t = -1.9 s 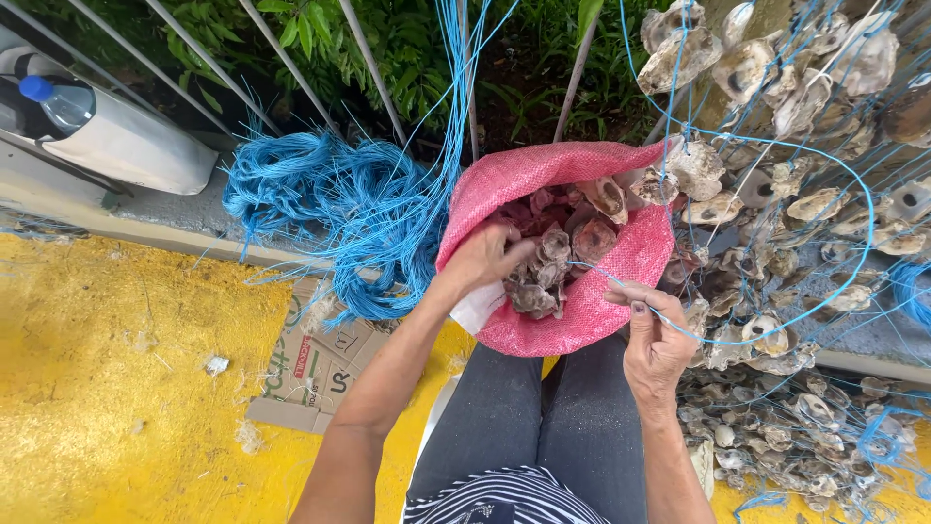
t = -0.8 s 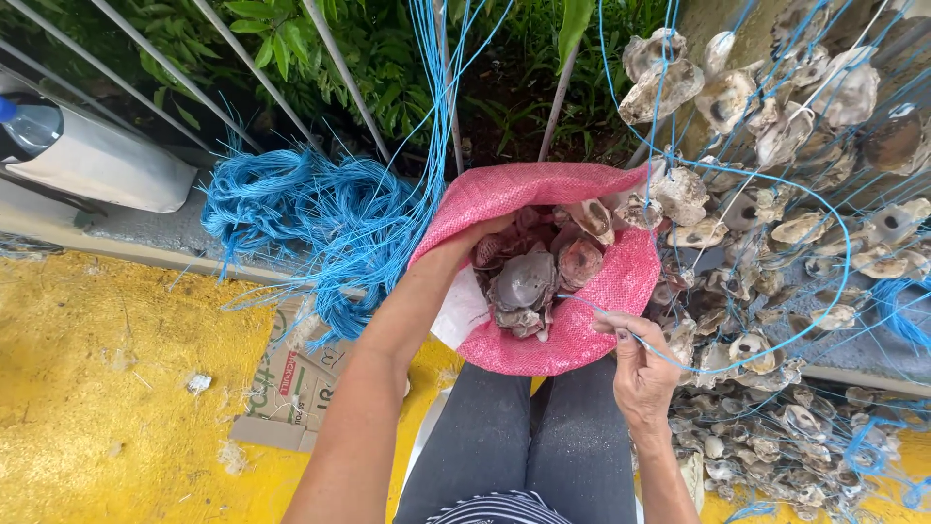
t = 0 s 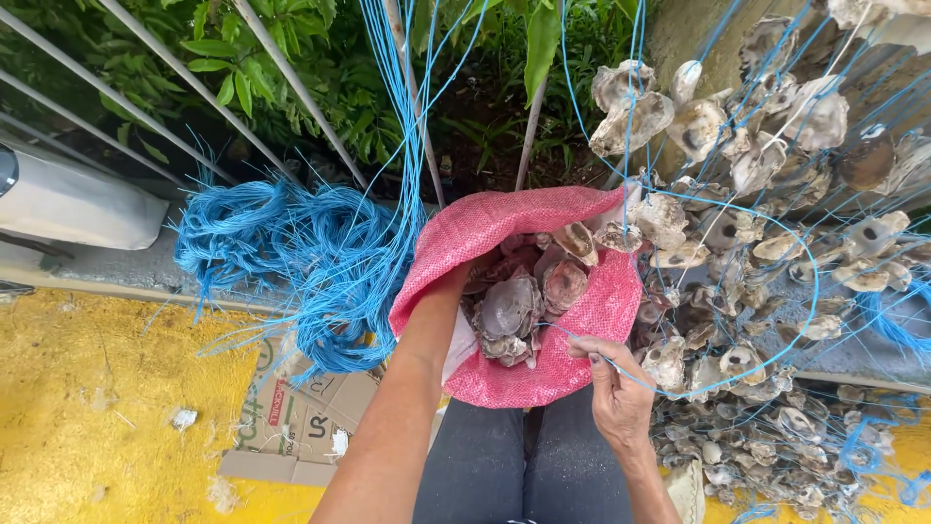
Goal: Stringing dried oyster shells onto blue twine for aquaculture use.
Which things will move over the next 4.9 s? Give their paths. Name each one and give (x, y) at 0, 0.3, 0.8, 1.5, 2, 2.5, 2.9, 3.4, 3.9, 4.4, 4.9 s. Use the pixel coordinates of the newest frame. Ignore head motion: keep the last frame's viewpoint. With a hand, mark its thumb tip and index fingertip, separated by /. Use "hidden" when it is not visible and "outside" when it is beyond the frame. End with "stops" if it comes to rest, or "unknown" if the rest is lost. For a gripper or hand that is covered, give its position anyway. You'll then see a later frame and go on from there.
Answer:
blue twine strand: (812, 313) (803, 317) (796, 313) (792, 307) (777, 315) (782, 326) (793, 327) (786, 324) (778, 326) (786, 333) (781, 362)
small ridged oyster shell: hidden hidden hidden hidden hidden (507, 285) (517, 311) (510, 314) (508, 324) (500, 330) (504, 345)
left hand: (480, 226)/(466, 213) (478, 225)/(466, 213) (490, 216)/(479, 210) (479, 252)/(470, 249) (509, 236)/(499, 237) (515, 251)/(506, 254) (511, 276)/(525, 275) (512, 305)/(520, 275) (518, 321)/(513, 312) (515, 311)/(505, 304) (514, 328)/(511, 303)
right hand: (594, 353)/(583, 339) (586, 349)/(575, 337) (583, 350)/(572, 337) (584, 346)/(572, 335) (585, 357)/(572, 347) (588, 363)/(575, 354) (591, 367)/(581, 354) (586, 365)/(575, 355) (568, 372)/(558, 360) (573, 377)/(562, 364) (568, 383)/(557, 374)

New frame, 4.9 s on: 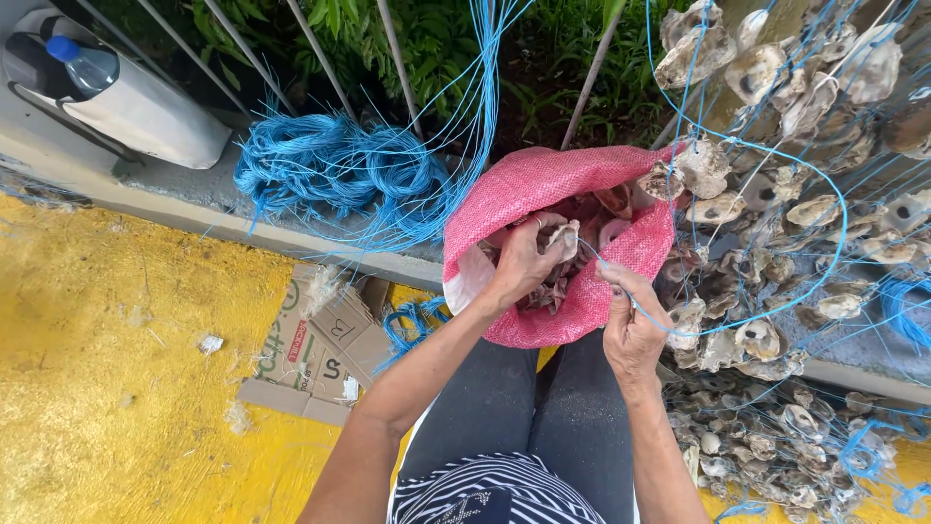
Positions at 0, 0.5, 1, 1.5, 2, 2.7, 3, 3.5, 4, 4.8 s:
blue twine strand: (835, 261) (807, 259) (872, 246) (860, 247) (857, 245) (860, 250) (854, 256) (843, 257) (838, 246) (862, 200)
small ridged oyster shell: (560, 239) (559, 244) (555, 270) (553, 294) (553, 294) hidden hidden hidden hidden hidden
left hand: (564, 242)/(563, 220) (564, 246)/(566, 224) (557, 264)/(562, 262) (547, 249)/(570, 211) (544, 235)/(545, 215) (567, 271)/(565, 254) (565, 275)/(559, 249) (575, 285)/(570, 257) (572, 262)/(564, 255) (553, 190)/(549, 175)
right hand: (615, 281)/(606, 271) (596, 286)/(589, 273) (650, 277)/(641, 264) (642, 283)/(632, 273) (639, 285)/(631, 277) (630, 305)/(629, 291) (622, 298)/(622, 285) (614, 296)/(616, 283) (610, 295)/(609, 285) (617, 258)/(613, 246)

